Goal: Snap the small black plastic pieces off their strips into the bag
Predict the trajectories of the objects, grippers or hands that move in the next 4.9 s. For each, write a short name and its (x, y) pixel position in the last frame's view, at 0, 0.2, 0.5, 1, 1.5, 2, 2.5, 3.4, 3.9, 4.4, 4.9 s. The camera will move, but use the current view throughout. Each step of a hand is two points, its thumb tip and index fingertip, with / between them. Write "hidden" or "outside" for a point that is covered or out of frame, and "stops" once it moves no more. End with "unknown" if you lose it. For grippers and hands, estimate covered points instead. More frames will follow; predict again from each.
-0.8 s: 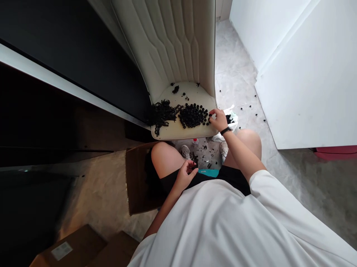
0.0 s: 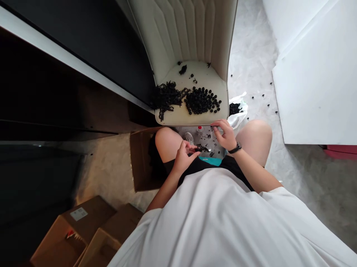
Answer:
black plastic strip: (199, 149) (196, 148) (197, 151) (197, 152) (199, 152) (200, 156) (198, 154) (199, 169) (201, 159) (195, 158) (190, 157)
left hand: (201, 151)/(189, 148) (202, 151)/(192, 146) (203, 153)/(195, 147) (205, 153)/(200, 149) (204, 153)/(198, 152) (197, 155)/(199, 152) (202, 154)/(201, 156) (199, 173)/(197, 175) (202, 165)/(204, 161) (198, 179)/(195, 181) (195, 157)/(195, 155)
right hand: (215, 127)/(211, 126) (199, 149)/(195, 144) (199, 147)/(202, 149) (201, 147)/(209, 153) (199, 151)/(208, 156) (202, 152)/(205, 158) (199, 152)/(206, 158) (201, 174)/(209, 176) (203, 162)/(204, 168) (206, 181)/(215, 180) (208, 147)/(205, 145)

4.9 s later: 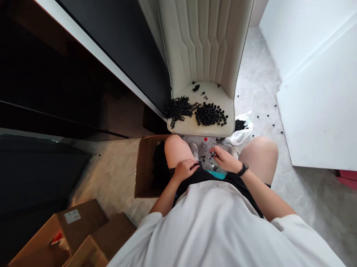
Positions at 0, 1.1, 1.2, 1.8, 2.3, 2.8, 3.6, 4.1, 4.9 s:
bunch of small round black plastic pieces: (211, 114) (211, 114) (211, 114) (211, 114) (212, 112) (212, 110) (211, 106) (211, 109) (213, 101)
left hand: (199, 166)/(199, 164) (198, 161)/(202, 158) (198, 161)/(201, 157) (206, 132)/(205, 131) (209, 127)/(207, 124) (209, 121)/(211, 110) (212, 113)/(212, 112) (212, 111)/(212, 113) (214, 99)/(214, 99)
right hand: (213, 156)/(210, 155) (226, 147)/(223, 146) (225, 150)/(223, 149) (222, 136)/(223, 129) (214, 120)/(220, 109) (209, 117)/(211, 109) (211, 111)/(213, 111) (213, 110)/(213, 111) (219, 97)/(218, 103)

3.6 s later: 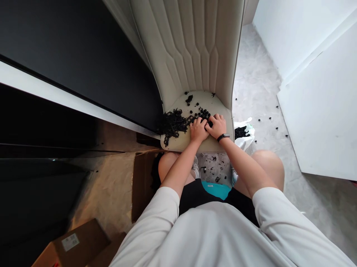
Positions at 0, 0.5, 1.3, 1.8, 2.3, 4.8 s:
bunch of small round black plastic pieces: (206, 119) (207, 123) (208, 114) (205, 105) (200, 97) (201, 115)
left hand: (207, 125)/(208, 124) (208, 124)/(208, 125) (209, 110)/(209, 110) (207, 103)/(207, 102) (201, 95)/(202, 95) (248, 137)/(252, 137)
right hand: (207, 123)/(209, 122) (208, 122)/(209, 123) (214, 107)/(214, 114) (211, 98)/(212, 105) (205, 90)/(205, 96) (252, 135)/(252, 138)

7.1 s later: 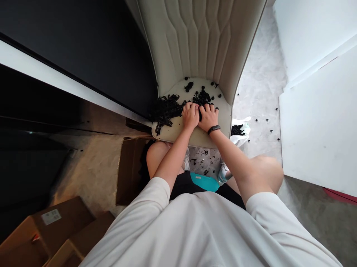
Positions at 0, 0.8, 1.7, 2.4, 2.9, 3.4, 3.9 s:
bunch of small round black plastic pieces: (201, 106) (203, 107) (204, 106) (209, 106) (213, 109) (210, 112) (210, 116)
left hand: (197, 107)/(199, 107) (205, 106)/(204, 105) (206, 109)/(205, 112) (208, 114)/(207, 114) (212, 115)/(211, 113) (209, 116)/(208, 115) (209, 117)/(207, 119)
right hand: (197, 116)/(199, 109) (201, 118)/(202, 115) (202, 123)/(202, 120) (217, 108)/(218, 107) (216, 109)/(218, 108) (212, 114)/(213, 111) (212, 119)/(211, 115)

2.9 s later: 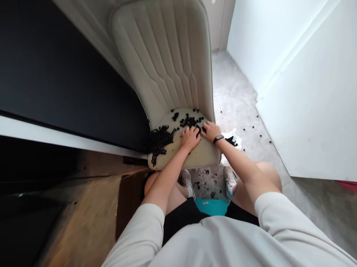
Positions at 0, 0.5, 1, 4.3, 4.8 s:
bunch of small round black plastic pieces: (199, 129) (197, 133) (199, 136) hidden (223, 144)
right hand: (201, 128)/(204, 128) (199, 134)/(199, 131) (201, 138)/(199, 134) unknown

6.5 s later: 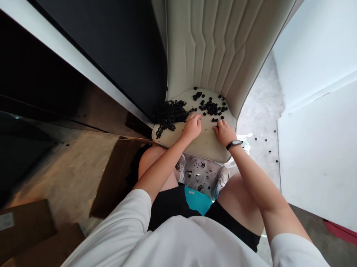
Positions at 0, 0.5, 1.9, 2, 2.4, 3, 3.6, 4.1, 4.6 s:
left hand: (198, 120)/(203, 116) (196, 111)/(197, 110) (201, 109)/(202, 105) (201, 110)/(202, 107) (202, 108)/(203, 109) (205, 101)/(202, 103) (199, 105)/(202, 100) (204, 103)/(204, 102) (205, 102)/(204, 102)
right hand: (215, 126)/(217, 125) (216, 125)/(217, 125) (215, 116)/(215, 115) (215, 116)/(215, 114) (212, 116)/(214, 103) (209, 117)/(212, 104) (208, 116)/(212, 102) (204, 113)/(208, 103) (207, 114)/(207, 112)

